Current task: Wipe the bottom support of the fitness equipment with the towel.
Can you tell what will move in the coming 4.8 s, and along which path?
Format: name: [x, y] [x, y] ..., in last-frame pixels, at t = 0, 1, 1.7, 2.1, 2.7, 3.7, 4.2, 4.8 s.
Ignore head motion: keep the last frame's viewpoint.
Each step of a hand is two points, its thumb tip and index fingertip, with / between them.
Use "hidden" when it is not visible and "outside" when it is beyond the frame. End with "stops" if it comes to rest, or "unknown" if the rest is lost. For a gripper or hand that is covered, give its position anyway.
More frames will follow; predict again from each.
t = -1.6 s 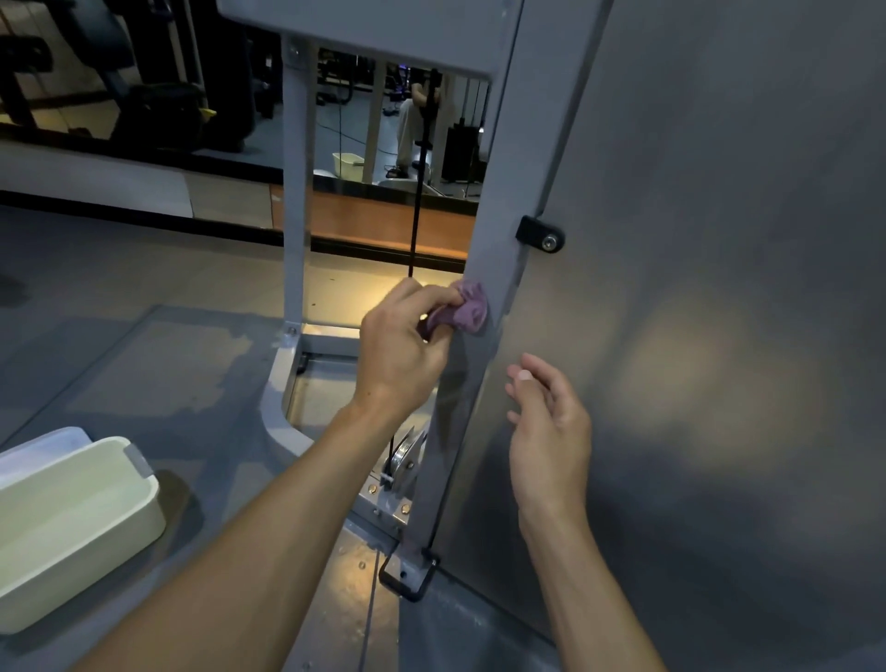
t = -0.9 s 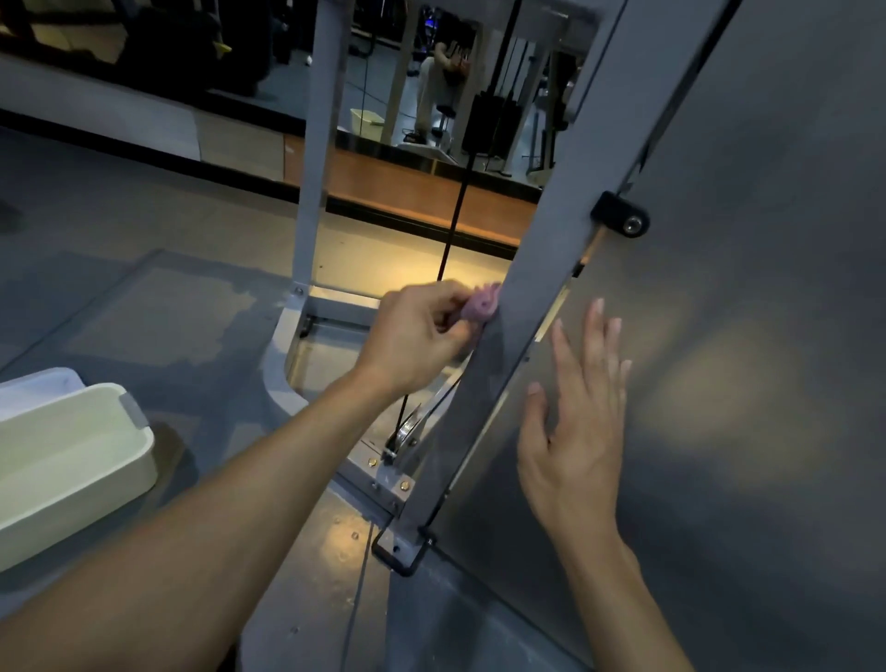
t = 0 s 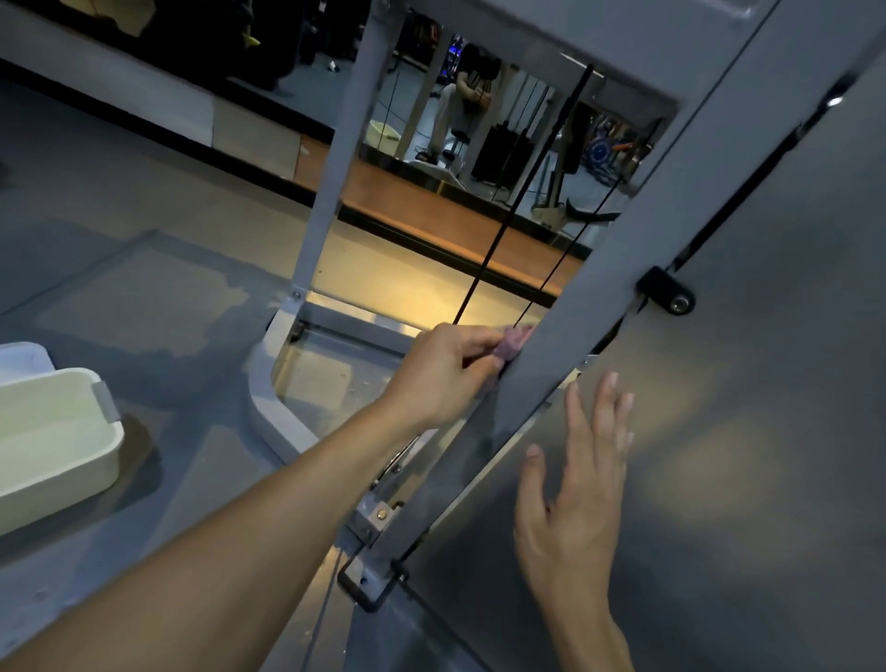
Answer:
small purple towel: [508, 346] [588, 243] [643, 152] [616, 199] [606, 207] [524, 322] [509, 342] [552, 271]
left hand: [499, 356]/[522, 333] [570, 259]/[588, 233] [610, 184]/[635, 154] [594, 218]/[621, 182] [589, 218]/[618, 189] [507, 346]/[533, 319] [493, 352]/[507, 329] [537, 286]/[559, 251]
right hand: [541, 445]/[580, 381] [732, 182]/[786, 71] [729, 178]/[785, 68] [720, 184]/[783, 63] [721, 182]/[786, 59] [718, 181]/[785, 55] [701, 195]/[772, 70] [618, 271]/[661, 180]

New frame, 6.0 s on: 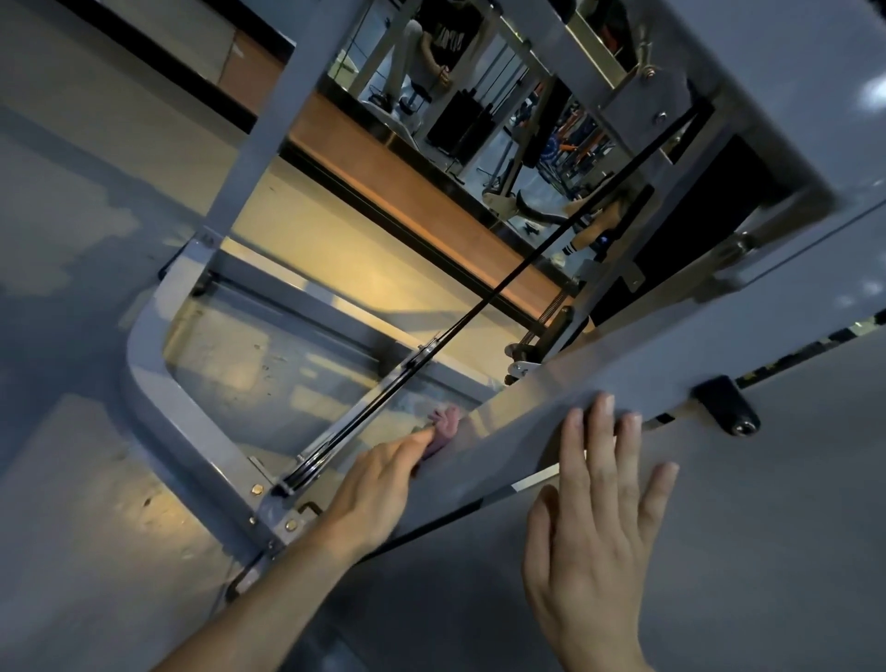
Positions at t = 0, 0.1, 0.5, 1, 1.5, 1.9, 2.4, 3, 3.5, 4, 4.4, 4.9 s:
small purple towel: [442, 430] [496, 403] [446, 447] [433, 447] [465, 427] [379, 480] [365, 489] [434, 444] [426, 434] [401, 452] [345, 491] [403, 454]
left hand: [424, 429]/[453, 419] [464, 407]/[506, 398] [415, 455]/[443, 444] [408, 459]/[429, 441] [434, 431]/[462, 436] [356, 486]/[369, 492] [356, 489]/[375, 497] [405, 445]/[435, 441] [396, 415]/[428, 425] [373, 436]/[400, 449] [330, 460]/[351, 481] [376, 441]/[405, 440]
right hand: [558, 496]/[590, 407] [552, 496]/[586, 411] [496, 538]/[526, 454] [484, 530]/[517, 459] [479, 527]/[512, 456] [476, 527]/[510, 455] [476, 521]/[510, 456] stops

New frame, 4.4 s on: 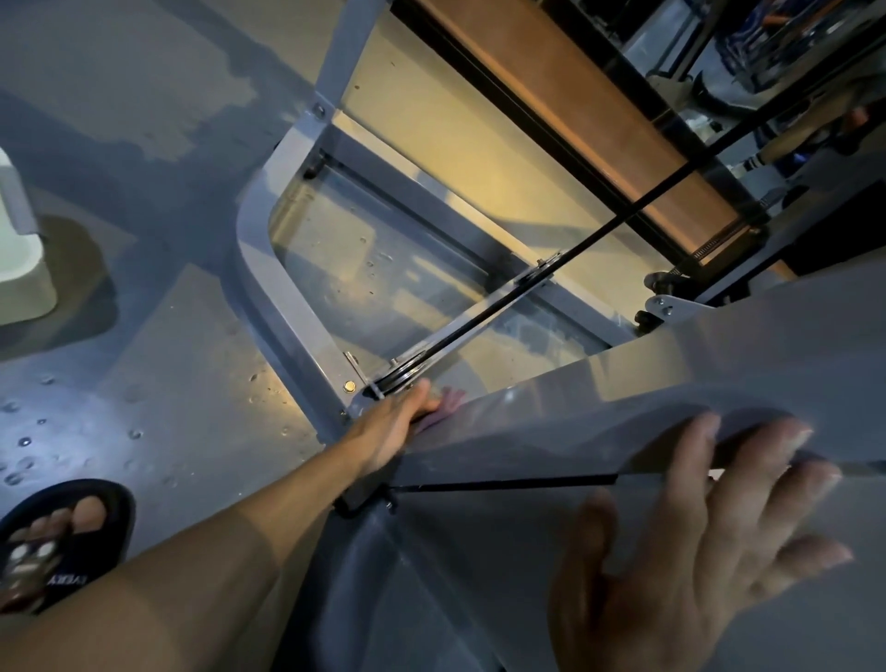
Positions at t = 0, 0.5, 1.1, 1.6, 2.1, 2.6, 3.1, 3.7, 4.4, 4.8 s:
small purple towel: [439, 409] [518, 381] [478, 406] [420, 430] [389, 439] [367, 432] [369, 419] [395, 433] [416, 421] [418, 425]
left hand: [426, 371]/[446, 398] [486, 357]/[521, 364] [435, 402]/[471, 405] [389, 433]/[411, 438] [376, 434]/[379, 454] [356, 429]/[363, 417] [371, 422]/[379, 421] [397, 434]/[402, 435] [421, 412]/[427, 434] [433, 426]/[433, 419]
right hand: [619, 491]/[716, 419] [625, 496]/[724, 420] [575, 515]/[665, 438] [574, 515]/[666, 438] [573, 507]/[664, 437] [572, 507]/[656, 434] [573, 509]/[642, 441] [568, 516]/[633, 448] [563, 522]/[627, 445] [570, 560]/[644, 463]

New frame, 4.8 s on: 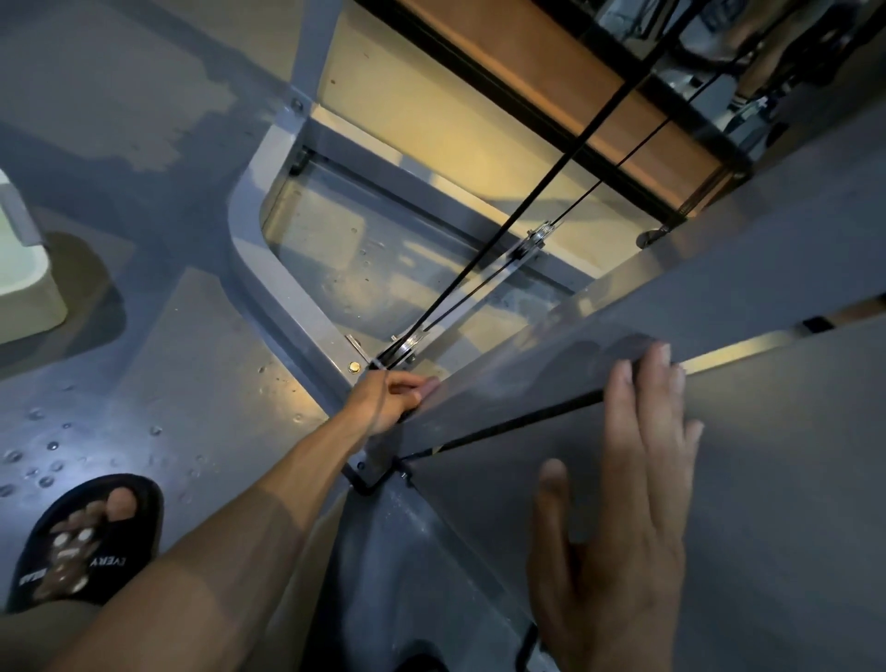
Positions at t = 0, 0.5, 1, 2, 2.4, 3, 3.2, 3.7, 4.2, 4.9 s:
small purple towel: [422, 391] [461, 368] [718, 437] [603, 354] [735, 295] [566, 389] [761, 290] [730, 268] [729, 279] [531, 384]
left hand: [436, 389]/[436, 384] [446, 373]/[471, 361] [693, 356]/[744, 343] [516, 332]/[605, 280] [499, 350]/[597, 288] [460, 347]/[558, 287] [465, 344]/[554, 286] [457, 347]/[542, 295] [548, 291]/[571, 288] [532, 262]/[561, 329]
right hand: [562, 463]/[621, 364] [647, 517]/[719, 410] [800, 521]/[652, 426] [607, 400]/[629, 364] [739, 348]/[778, 332] [607, 421]/[589, 400] [787, 340]/[814, 328] [762, 321]/[791, 310] [790, 319]/[808, 309] [572, 404]/[561, 401]

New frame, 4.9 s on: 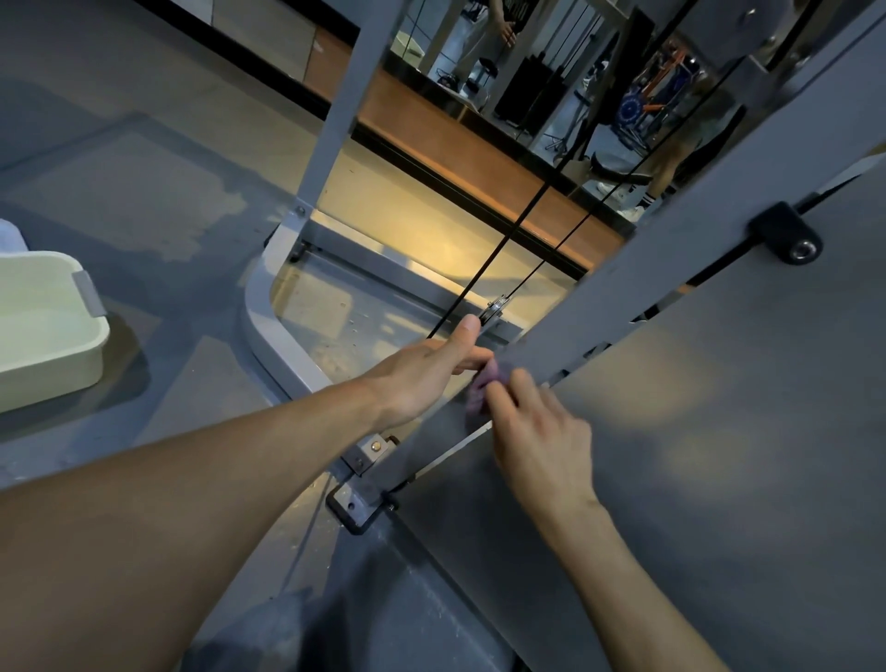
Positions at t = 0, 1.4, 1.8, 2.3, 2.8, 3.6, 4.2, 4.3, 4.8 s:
small purple towel: [483, 388] [474, 395] [458, 407] [439, 420] [437, 426] [400, 452] [390, 485] [387, 479] [403, 451]
left hand: [475, 308]/[500, 354] [480, 310]/[508, 346] [489, 332]/[509, 345] [476, 355]/[496, 350] [426, 395]/[447, 397] [403, 382]/[440, 404] stops
right hand: [509, 397]/[503, 399] [495, 413]/[495, 410] [496, 398]/[494, 376] [467, 439]/[456, 425] [455, 442]/[461, 435] [408, 473]/[403, 459] [395, 484]/[395, 481] [393, 477]/[396, 474] [408, 450]/[405, 446]

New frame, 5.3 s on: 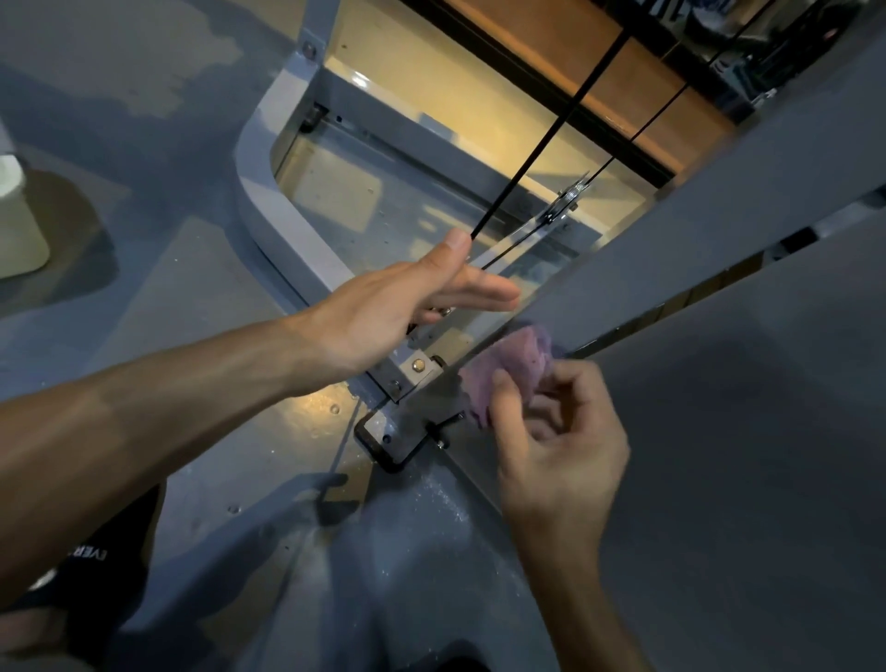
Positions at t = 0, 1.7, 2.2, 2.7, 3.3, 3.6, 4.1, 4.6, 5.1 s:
small purple towel: [504, 371] hidden [380, 464] [385, 397] [428, 448] [435, 446] [468, 448] [684, 499] hidden
left hand: [455, 229]/[519, 291] [462, 242]/[508, 296] [456, 259]/[505, 310] [458, 250]/[506, 300] [465, 294]/[507, 312] [470, 311]/[506, 310] [504, 341]/[516, 333] outside unknown
right hand: [508, 375]/[523, 383] [383, 429]/[389, 418] [395, 457]/[394, 457] [391, 399]/[385, 392] [436, 466]/[432, 452] [441, 461]/[440, 449] [480, 466]/[464, 456] [709, 526]/[681, 501] unknown

